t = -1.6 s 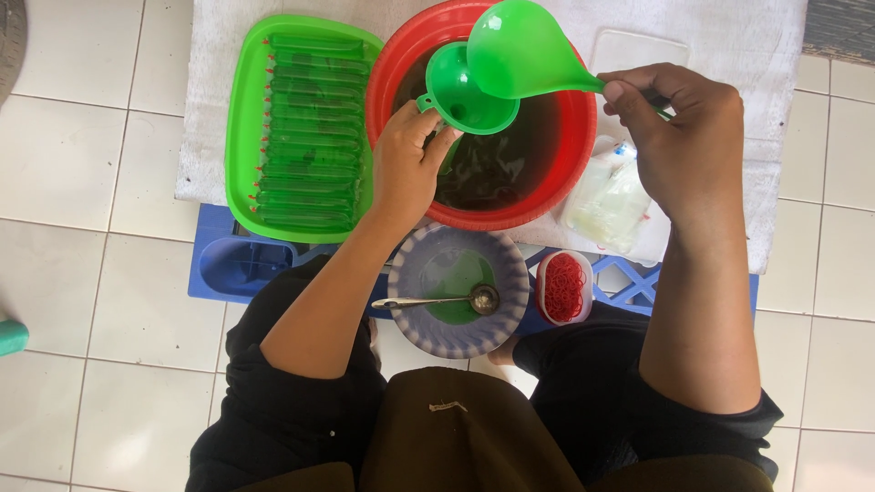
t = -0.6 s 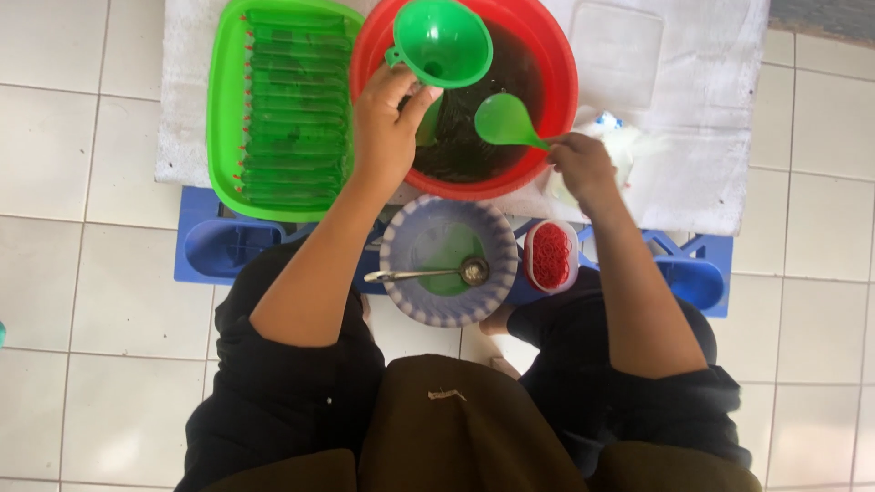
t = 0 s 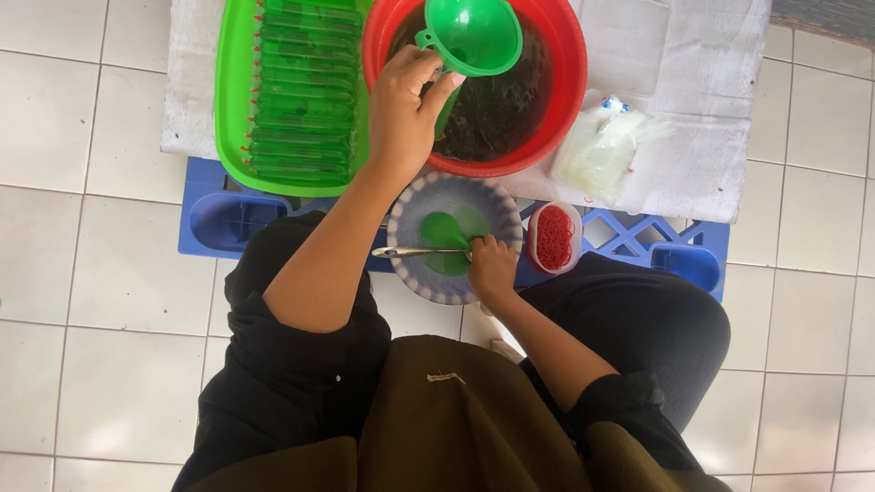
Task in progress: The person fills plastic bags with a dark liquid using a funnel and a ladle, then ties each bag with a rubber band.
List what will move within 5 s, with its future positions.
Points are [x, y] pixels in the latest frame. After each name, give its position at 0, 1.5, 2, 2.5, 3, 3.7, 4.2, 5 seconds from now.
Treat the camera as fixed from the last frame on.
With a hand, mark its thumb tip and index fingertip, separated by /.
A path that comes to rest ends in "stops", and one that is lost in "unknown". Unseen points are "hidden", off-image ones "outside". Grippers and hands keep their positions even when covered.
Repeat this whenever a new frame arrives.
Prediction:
green plastic funnel: [473, 33] [446, 225] [427, 221] stops
plastic bag of green liquid: [446, 112] [471, 105] [479, 121] [490, 149] [509, 122] [481, 124] [472, 145] [458, 151]
left hand: [458, 72]/[456, 76] [470, 89]/[482, 78] [484, 101]/[493, 92] [521, 115]/[521, 94] [525, 118]/[538, 100] [495, 79]/[503, 82] [468, 62]/[475, 74] [443, 57]/[452, 67]
right hand: [483, 255]/[476, 252] [458, 230]/[466, 235] [493, 160]/[490, 144] [494, 131]/[504, 111] [520, 108]/[529, 109] [456, 161]/[494, 135] [467, 161]/[478, 157] [477, 157]/[456, 172]

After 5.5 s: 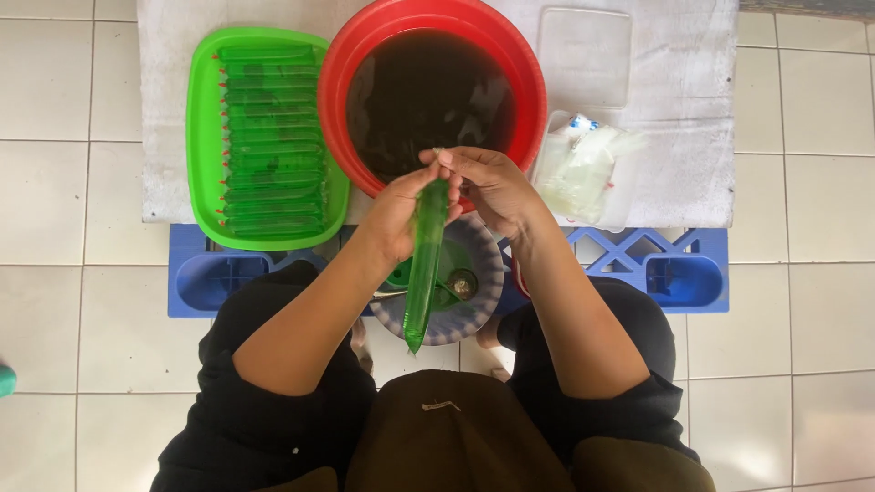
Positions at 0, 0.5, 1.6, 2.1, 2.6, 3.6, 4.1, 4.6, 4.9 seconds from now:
plastic bag of green liquid: [427, 257] [421, 218] [420, 201] [393, 202] [394, 205] [389, 227] [406, 125] [484, 42] [391, 112]
red rubber band: hidden hidden hidden hidden hidden [411, 164] [427, 121] [412, 209] [426, 183]
left hand: [441, 161]/[448, 172] [385, 133]/[397, 139] [380, 126]/[396, 132] [376, 121]/[387, 122] [383, 126]/[397, 129] [390, 158]/[395, 163] [411, 89]/[417, 96] [417, 159]/[427, 174] [432, 155]/[434, 176]
right hand: [435, 155]/[432, 162] [427, 187]/[431, 165] [451, 221]/[431, 230] [539, 254]/[541, 265] [540, 252]/[545, 261] [432, 171]/[427, 165] [468, 131]/[444, 136] [434, 227]/[438, 248] [475, 190]/[477, 204]

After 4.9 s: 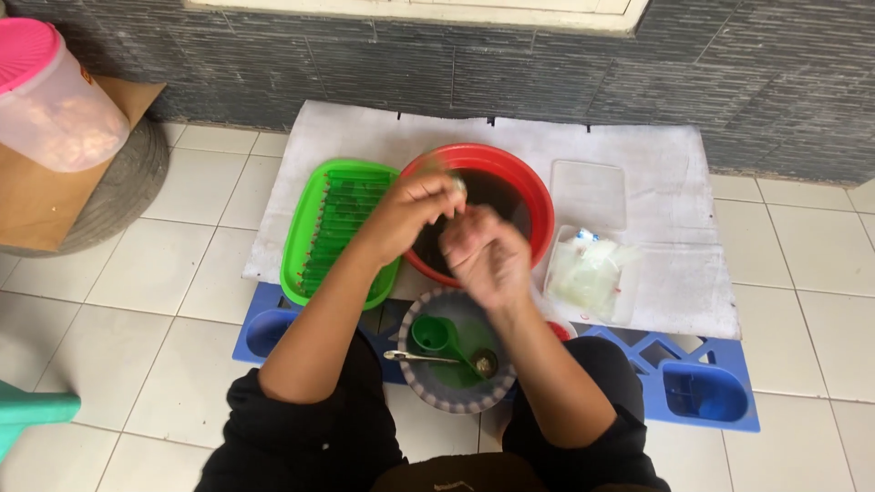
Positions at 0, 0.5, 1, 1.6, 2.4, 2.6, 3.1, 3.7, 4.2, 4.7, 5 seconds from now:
plastic bag of green liquid: [440, 169] [562, 252] [439, 173] [437, 279] [456, 228] [439, 242] [431, 263] [434, 262] [423, 259] [431, 248] [437, 247]
red rubber band: [455, 213] hidden hidden [477, 207] [456, 221] [438, 227] [428, 252] [435, 253] hidden hidden hidden
left hand: [460, 193]/[460, 207] [466, 205]/[468, 219] [453, 200]/[455, 212] [459, 207]/[464, 217] [436, 207]/[446, 210] [432, 220]/[438, 223] [431, 243]/[433, 247] [429, 236]/[437, 243] [431, 224]/[441, 232] [425, 219]/[432, 219] [436, 229]/[439, 231]
right hand: [485, 222]/[486, 233] [466, 223]/[475, 230] [477, 223]/[490, 232] [506, 200]/[503, 214] [485, 204]/[472, 213] [448, 230]/[443, 213] [428, 247]/[422, 250] [441, 256]/[443, 258] [423, 249]/[425, 254] [452, 226]/[439, 230] [447, 243]/[439, 237]

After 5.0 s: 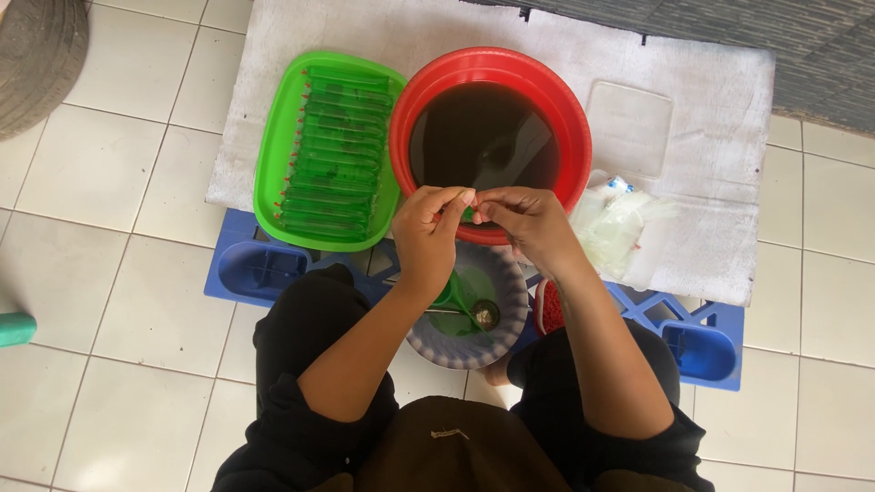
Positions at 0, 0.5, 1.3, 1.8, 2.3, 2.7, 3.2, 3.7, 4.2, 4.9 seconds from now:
plastic bag of green liquid: [468, 215] [453, 214] [484, 212] [487, 257] [487, 256] [480, 250] [496, 256] [511, 252] [494, 211] [450, 240]
red rubber band: hidden hidden hidden hidden hidden hidden hidden hidden [467, 155] [334, 166]
left hand: [469, 191]/[472, 193] [477, 197]/[476, 199] [505, 228]/[509, 192] [510, 228]/[502, 197] [510, 224]/[494, 195] [507, 218]/[493, 198] [518, 231]/[496, 214] [523, 236]/[507, 218] [479, 180]/[456, 160] [419, 241]/[437, 230]
right hand: [481, 211]/[471, 201] [484, 208]/[481, 207] [487, 211]/[499, 214] [492, 205]/[501, 206] [496, 199]/[499, 202] [492, 203]/[501, 204] [504, 215]/[508, 216] [510, 222]/[512, 218] [493, 241]/[504, 215] [450, 247]/[462, 218]

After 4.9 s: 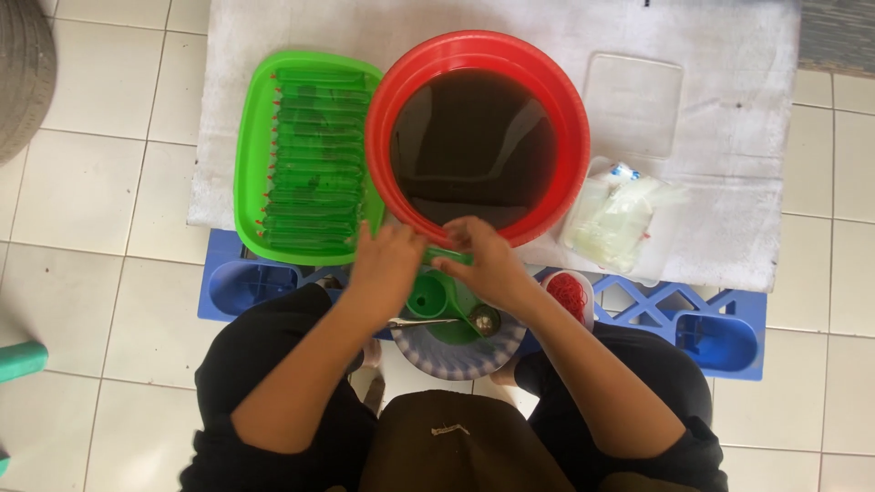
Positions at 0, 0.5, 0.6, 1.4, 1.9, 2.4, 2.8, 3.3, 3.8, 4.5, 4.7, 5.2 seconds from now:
plastic bag of green liquid: [437, 256] [298, 188] [300, 186] [331, 126] hidden hidden hidden hidden hidden hidden hidden hidden
red rubber band: [312, 180] [250, 186] [256, 181] hidden hidden hidden hidden hidden hidden hidden hidden hidden
empty clear plastic bag: hidden hidden hidden hidden hidden hidden hidden hidden hidden [607, 202] [613, 203] [681, 193]
left hand: [406, 256]/[425, 243] [305, 201]/[312, 189] [309, 191]/[312, 187] [349, 153]/[348, 128] [559, 242]/[567, 228] [596, 246]/[595, 245] [592, 256]/[591, 252] [590, 227]/[591, 221] [586, 223]/[588, 214] [607, 198]/[603, 199] [610, 188]/[605, 190] [667, 197]/[662, 196]
right hand: [436, 266]/[448, 233] [496, 207]/[502, 192] [497, 205]/[501, 191] [530, 205]/[535, 193] [601, 203]/[610, 189] [527, 231]/[533, 216] [534, 230]/[543, 216] [539, 234]/[543, 220] [531, 235]/[534, 222] [568, 219]/[581, 203] [682, 193]/[711, 173] [678, 177]/[676, 173]

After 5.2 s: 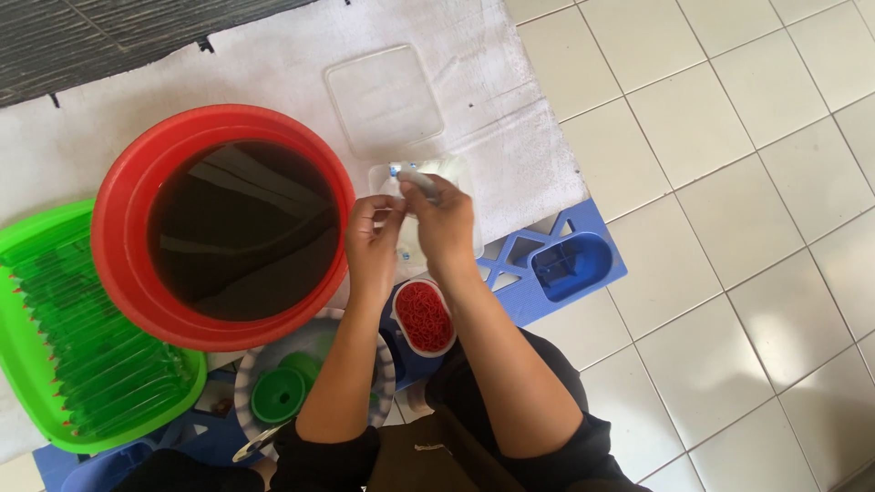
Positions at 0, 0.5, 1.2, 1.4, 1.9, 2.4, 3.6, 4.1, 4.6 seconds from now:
empty clear plastic bag: [414, 191] [407, 172] [389, 174] [401, 165] [587, 167] [508, 156] [115, 339] [34, 364] [17, 372]
spare clear plastic bags: [407, 225] [396, 214] [372, 180] [364, 173] [377, 188] [427, 206] hidden hidden hidden
left hand: [405, 201]/[403, 202] [394, 182]/[397, 186] [380, 186]/[383, 185] [375, 180]/[381, 183] [377, 195]/[374, 195] [408, 198]/[440, 215] outside/[10, 353] [20, 352]/outside [25, 357]/[6, 370]
right hand: [397, 183]/[400, 176] [394, 179]/[402, 181] [393, 181]/[401, 182] [395, 175]/[402, 184] [591, 159]/[581, 167] [500, 149]/[500, 154] [232, 332]/[235, 319] [305, 376]/[300, 374] [315, 398]/[311, 397]

